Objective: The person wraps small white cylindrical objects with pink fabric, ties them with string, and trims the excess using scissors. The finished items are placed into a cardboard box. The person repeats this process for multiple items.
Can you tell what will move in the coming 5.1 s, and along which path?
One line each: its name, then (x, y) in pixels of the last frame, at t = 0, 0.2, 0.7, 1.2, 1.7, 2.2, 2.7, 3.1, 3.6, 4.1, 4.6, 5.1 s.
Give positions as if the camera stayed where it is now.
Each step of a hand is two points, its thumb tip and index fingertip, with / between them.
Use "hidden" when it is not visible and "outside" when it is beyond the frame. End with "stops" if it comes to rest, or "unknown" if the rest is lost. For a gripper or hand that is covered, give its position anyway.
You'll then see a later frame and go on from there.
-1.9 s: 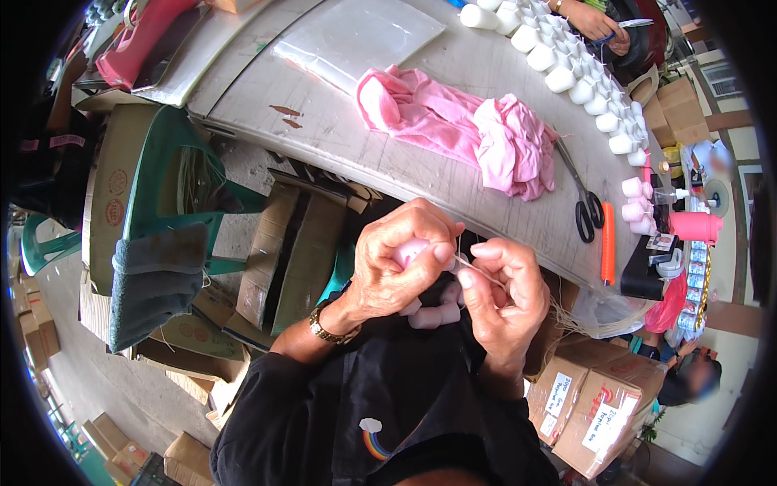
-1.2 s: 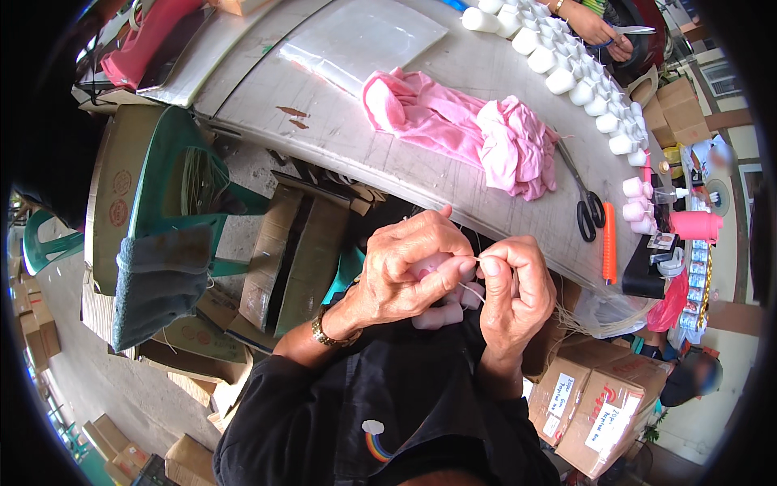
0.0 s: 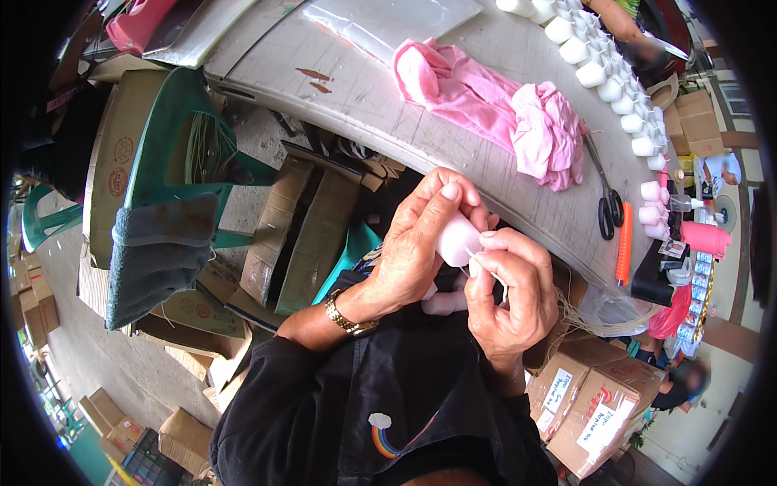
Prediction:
small pink candle: (456, 239) (457, 239) (460, 236) (462, 235) (467, 236) (458, 230) (461, 233) (413, 181) (381, 62) stops
black-handled scissors: (606, 194) (606, 194) (606, 194) (606, 194) (606, 194) (606, 194) (606, 194) (606, 194) (606, 194) (608, 190) (577, 228) (578, 325)
white wick string: (471, 255) (470, 252) (473, 246) (471, 246) (472, 253) (470, 242) (464, 271) (478, 285) (520, 287) (550, 258) (557, 259) (580, 292)
left hand: (449, 180)/(474, 198) (448, 182)/(472, 198) (451, 184)/(469, 192) (452, 183)/(469, 192) (454, 189)/(469, 195) (444, 177)/(460, 183) (448, 187)/(463, 190) (399, 137)/(405, 130) (465, 152)/(473, 121) (542, 276)/(536, 275) (548, 270)/(546, 278) (579, 312)/(582, 308)
right hand: (474, 255)/(485, 250) (476, 254)/(484, 249) (478, 244)/(485, 244) (479, 243)/(484, 238) (477, 240)/(484, 235) (471, 244)/(484, 231) (474, 242)/(484, 234) (496, 247)/(498, 240) (545, 263)/(541, 255) (611, 232)/(609, 222) (582, 271)/(602, 245) (569, 328)/(590, 310)

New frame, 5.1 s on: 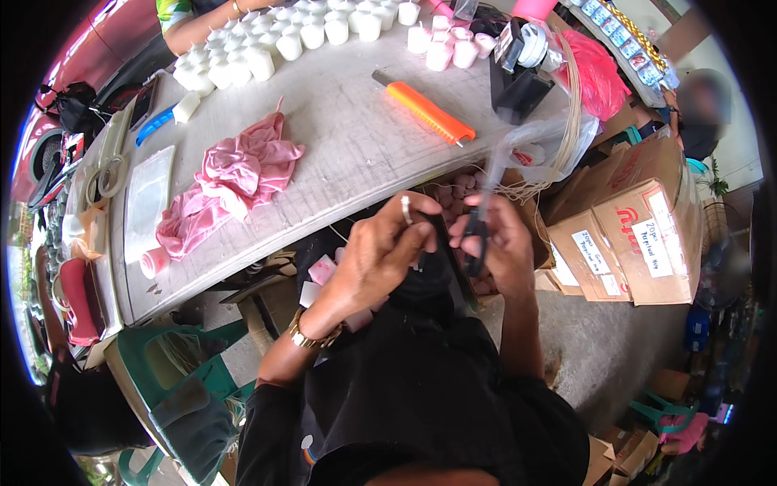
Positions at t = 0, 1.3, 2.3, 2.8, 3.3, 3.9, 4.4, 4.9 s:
black-handled scissors: (481, 216) (565, 201) (525, 220) (525, 206) (522, 203) (431, 146) (339, 137) (339, 137)
white wick string: (407, 210) (522, 209) (446, 199) (446, 199) (445, 200) (347, 232) (311, 252) (276, 274)
left hand: (425, 225)/(434, 214) (515, 215)/(513, 211) (526, 159)/(525, 157) (525, 161)/(524, 159) (527, 162)/(524, 162) (444, 233)/(438, 226) (296, 263)/(287, 251) (166, 253)/(142, 250)
right hand: (455, 237)/(466, 196) (538, 203)/(556, 187) (516, 219)/(522, 212) (520, 202)/(526, 198) (515, 208)/(523, 197) (452, 173)/(452, 145) (301, 258)/(290, 252) (288, 270)/(279, 261)

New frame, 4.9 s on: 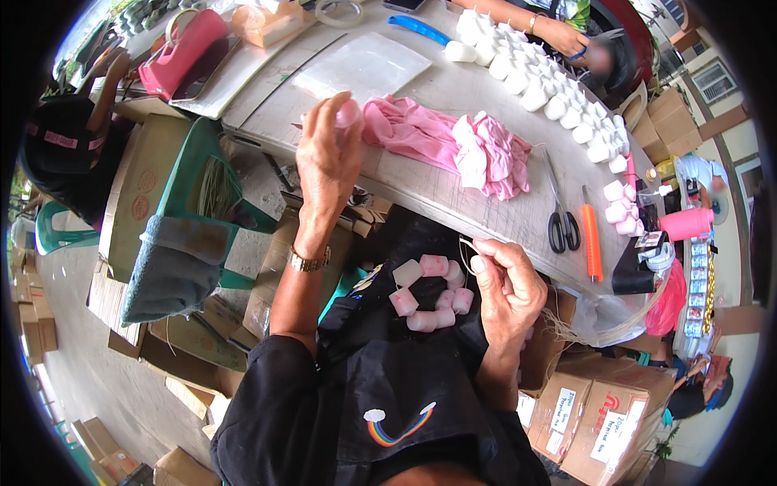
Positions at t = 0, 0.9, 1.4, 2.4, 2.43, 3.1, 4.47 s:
small pink candle: (346, 114) (464, 221) (459, 218) (463, 222) (465, 223) (477, 241) (470, 380)
white wick string: (465, 249) (480, 237) (479, 241) (484, 248) (486, 248) (482, 286) (548, 418)
left hand: (358, 122)/(340, 93) (438, 208)/(458, 193) (446, 217)/(452, 188) (459, 230)/(449, 182) (459, 231)/(450, 183) (478, 255)/(458, 189) (458, 390)/(486, 383)
right hand: (477, 257)/(482, 246) (488, 246)/(491, 236) (488, 251)/(491, 241) (492, 255)/(496, 243) (492, 256)/(497, 244) (491, 267)/(501, 257) unknown

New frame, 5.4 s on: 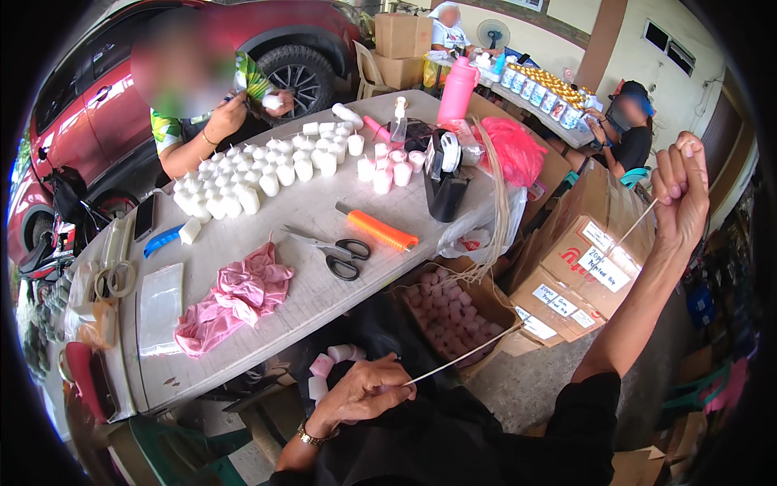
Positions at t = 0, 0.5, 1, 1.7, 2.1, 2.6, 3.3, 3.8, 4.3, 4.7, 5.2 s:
white wick string: (486, 345) (482, 217) (473, 232) (425, 326) (414, 334) (416, 339) (417, 341) (425, 336) (415, 335) (418, 335) (330, 363)
strand of pink candles: (333, 367) (343, 359) (377, 361) (385, 393) (386, 393) (394, 395) (397, 398) (386, 414) (394, 410) (398, 388) (383, 391)
left hand: (408, 392)/(411, 395) (397, 271)/(407, 281) (428, 293)/(427, 312) (383, 321)/(385, 330) (389, 331)/(388, 344) (392, 339)/(384, 342) (390, 344)/(385, 333) (387, 348)/(381, 335) (395, 350)/(387, 336) (408, 338)/(395, 326) (246, 322)/(234, 318)

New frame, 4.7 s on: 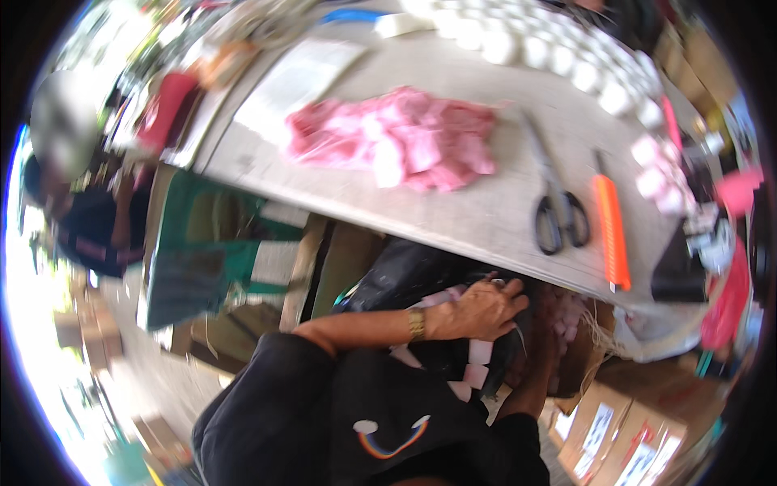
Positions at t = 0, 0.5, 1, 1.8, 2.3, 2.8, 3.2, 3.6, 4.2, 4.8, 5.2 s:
small pink candle: hidden (586, 320) (547, 322) (403, 240) (293, 179) (319, 173) hidden hidden hidden (377, 192) (362, 138)
pink cloth: (398, 137) (398, 137) (401, 88) (366, 172) (340, 196) (359, 191) (358, 213) (345, 156) (357, 167) (392, 169) (388, 164)
white wick string: (520, 334) (460, 271) stops
strand of pink candles: (452, 346) (430, 341) stops
left hand: (509, 325)/(514, 304) (387, 175)/(377, 158) outside (362, 196)/(404, 174) (242, 171)/(290, 143) (267, 167)/(309, 149) (337, 157)/(368, 149) (359, 172)/(379, 161) (343, 130)/(379, 125) (353, 144)/(384, 137) (349, 109)/(381, 102)
right hand: (563, 321)/(555, 322) (592, 326)/(577, 317) (554, 349)/(547, 297) (394, 219)/(398, 185) (398, 176)/(408, 147) (422, 182)/(439, 162) (345, 200)/(380, 172) (308, 163)/(321, 139) (325, 191)/(342, 170) (409, 116)/(427, 101) (426, 118)/(446, 60)

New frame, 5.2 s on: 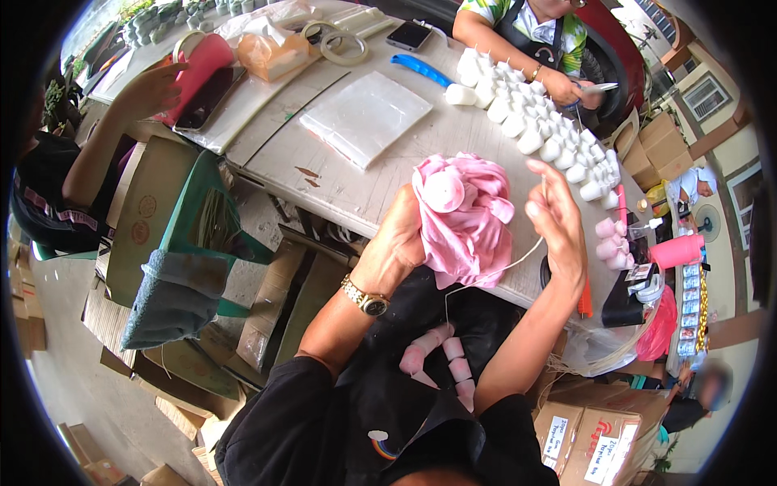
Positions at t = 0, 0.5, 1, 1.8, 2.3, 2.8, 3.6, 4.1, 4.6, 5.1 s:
small pink candle: (443, 191) (513, 199) (514, 238) (473, 258) (472, 261) (475, 263) (464, 257) (471, 272) stops
pink cloth: (465, 219) (451, 188) (418, 166) stops
white wick string: (516, 261) (516, 261) (516, 261) (505, 321) (491, 298) (479, 304) (469, 323) (476, 326) stops
left hand: (438, 163)/(469, 169) (440, 112)/(444, 115) (375, 175)/(375, 160) (447, 224)/(490, 237) (445, 226)/(487, 235) (451, 235)/(479, 231) (451, 250)/(463, 222) (472, 284)/(468, 234) (468, 286)/(469, 237) (480, 291)/(478, 242)
right hand: (519, 199)/(526, 158) (534, 214)/(503, 188) (505, 239)/(515, 227) (527, 285)/(534, 271) (496, 286)/(499, 279) (493, 286)/(499, 274) (480, 295)/(486, 279) (495, 305)/(489, 306) (490, 302)/(491, 299) (486, 301)/(485, 299)

